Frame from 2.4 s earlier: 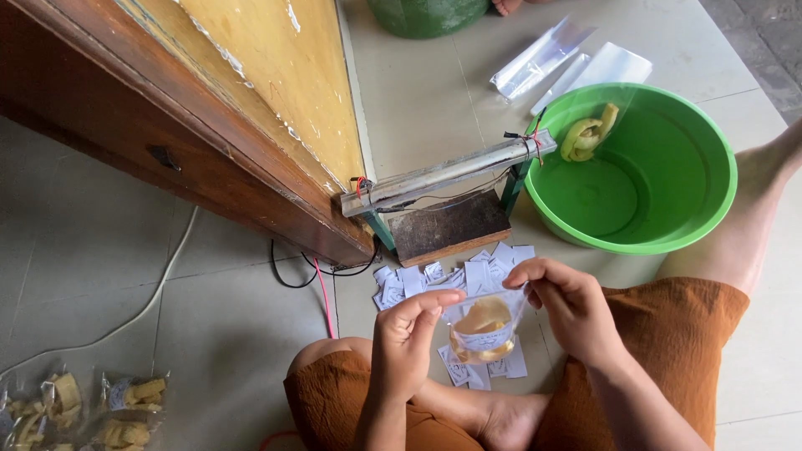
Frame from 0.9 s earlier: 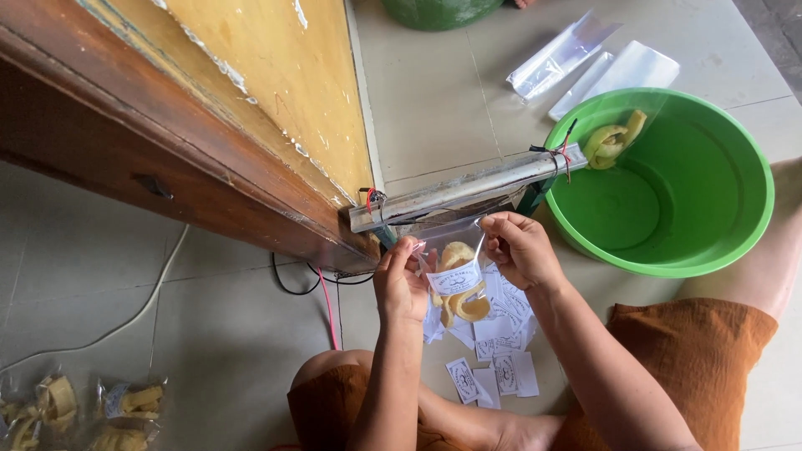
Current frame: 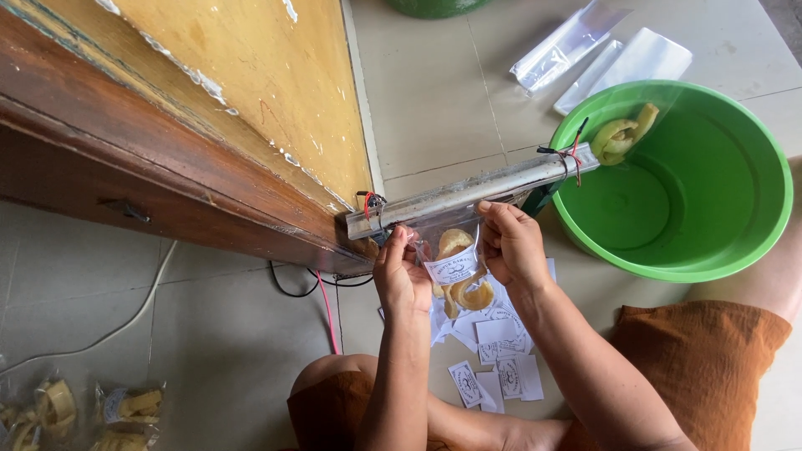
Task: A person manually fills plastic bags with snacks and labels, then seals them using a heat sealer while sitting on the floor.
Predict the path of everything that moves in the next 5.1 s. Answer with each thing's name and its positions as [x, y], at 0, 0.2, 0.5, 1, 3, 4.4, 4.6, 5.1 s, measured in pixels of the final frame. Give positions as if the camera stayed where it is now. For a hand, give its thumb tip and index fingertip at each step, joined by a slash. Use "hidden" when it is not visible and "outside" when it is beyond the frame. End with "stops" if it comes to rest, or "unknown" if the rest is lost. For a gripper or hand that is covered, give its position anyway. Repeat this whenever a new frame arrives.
clear plastic snack bag: [454, 263] [453, 263] [454, 266] [441, 302] outside outside outside outside
left hand: [399, 229]/[401, 228] [399, 229]/[401, 227] [399, 233]/[400, 232] [415, 334]/[419, 335] outside outside outside outside/[379, 427]
right hand: [479, 207]/[486, 216] [478, 206]/[486, 216] [480, 209]/[485, 217] [480, 289]/[466, 289] outside outside outside outside/[635, 446]

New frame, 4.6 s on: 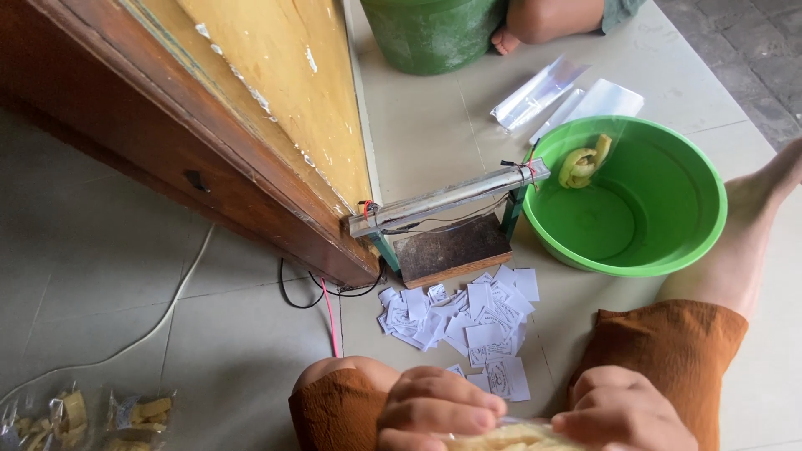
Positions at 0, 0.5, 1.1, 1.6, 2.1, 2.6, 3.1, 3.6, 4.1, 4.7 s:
clear plastic snack bag: [511, 437] [451, 398] [499, 381] [499, 430] [470, 389] [577, 397] [508, 422] [465, 310] stops
left hand: outside/[454, 443] [390, 404]/[374, 357] [428, 411]/[411, 341] [449, 445]/[452, 430] [447, 432]/[424, 371] [524, 423]/[511, 381] [464, 430]/[459, 408] [413, 302]/[435, 294] [394, 300]/[433, 295] [401, 311]/[437, 298]
right hand: [590, 441]/[557, 413] [585, 392]/[572, 359] [502, 387]/[497, 333] [522, 425]/[523, 390] [570, 426]/[571, 319] [608, 415]/[581, 364] [565, 412]/[564, 387] [505, 272]/[496, 281] [512, 267]/[490, 289] [513, 265]/[492, 286]

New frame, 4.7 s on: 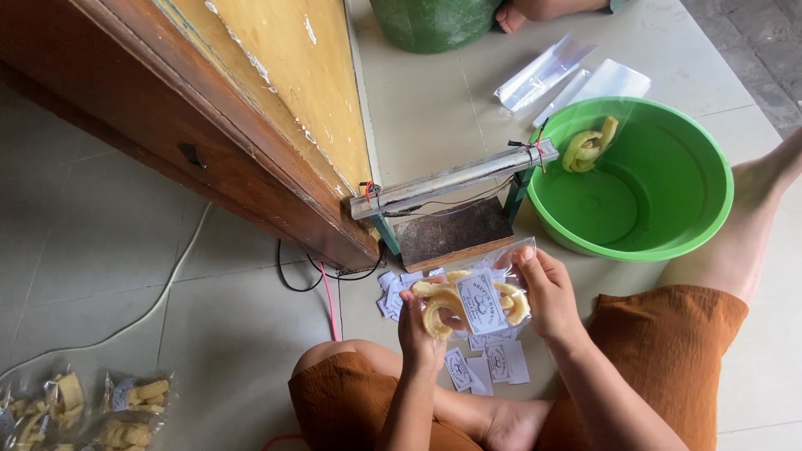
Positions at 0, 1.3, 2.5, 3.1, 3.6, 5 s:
clear plastic snack bag: [472, 301] [469, 306] [465, 300] [468, 273] [432, 295] hidden
left hand: [406, 295]/[442, 282] [417, 304]/[416, 266] [394, 285]/[428, 280] [426, 319]/[473, 301] [436, 304]/[436, 272] [359, 362]/[342, 351]
right hand: [523, 248]/[499, 270] [536, 276]/[508, 246] [534, 258]/[508, 296] [506, 317]/[498, 291] [487, 352]/[488, 295] [605, 150]/[626, 113]

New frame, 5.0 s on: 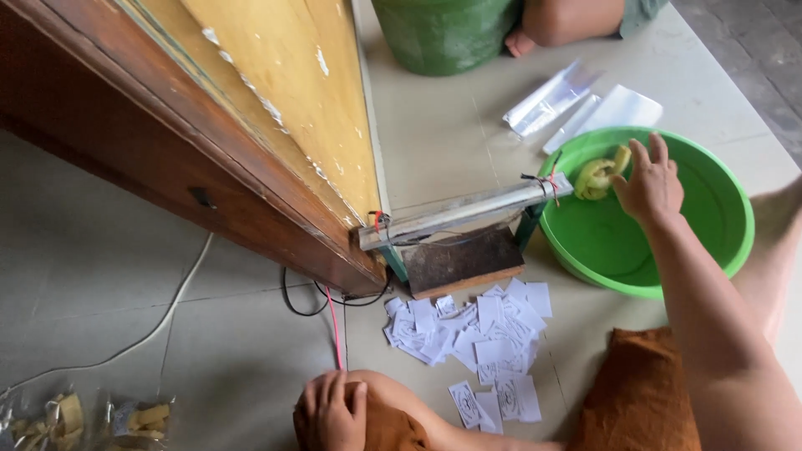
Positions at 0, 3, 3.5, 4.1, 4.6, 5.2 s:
clear plastic snack bag: [600, 174] [512, 319] [407, 321] [423, 315] [439, 322] [461, 358]
white paper label: hidden hidden hidden hidden [516, 328] [480, 325]
left hand: [363, 385]/[345, 373] [504, 401]/[522, 390] [425, 338]/[400, 295] [439, 338]/[419, 302] [446, 342]/[434, 301] [469, 387]/[454, 321]
right hand: [612, 175]/[633, 140] [534, 330]/[533, 322] [524, 278]/[527, 266] [480, 308]/[490, 281] [522, 324]/[520, 321] [495, 344]/[481, 327]

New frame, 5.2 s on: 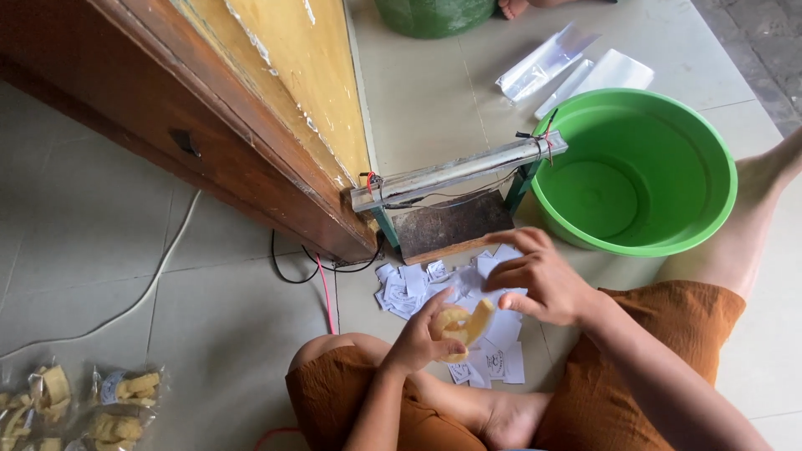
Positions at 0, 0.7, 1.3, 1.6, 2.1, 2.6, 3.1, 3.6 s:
clear plastic snack bag: [461, 326] [450, 298] [463, 295] [485, 325] [491, 317] [488, 302] [487, 299] [474, 276]
white paper label: [484, 292] [470, 289] [466, 310] [493, 340] hidden hidden hidden hidden
left hand: [467, 354]/[451, 291] [466, 325]/[444, 262] [471, 326]/[442, 268] [486, 367]/[452, 278] [470, 335]/[461, 329] [444, 315]/[446, 321] [462, 303]/[463, 289] [450, 296]/[441, 296]
right hand: [500, 310]/[483, 295] [488, 303]/[481, 296] [515, 276]/[495, 257] [507, 294]/[502, 293] [535, 323]/[530, 324] [548, 287]/[544, 296] [515, 287]/[512, 277] [502, 278]/[509, 277]

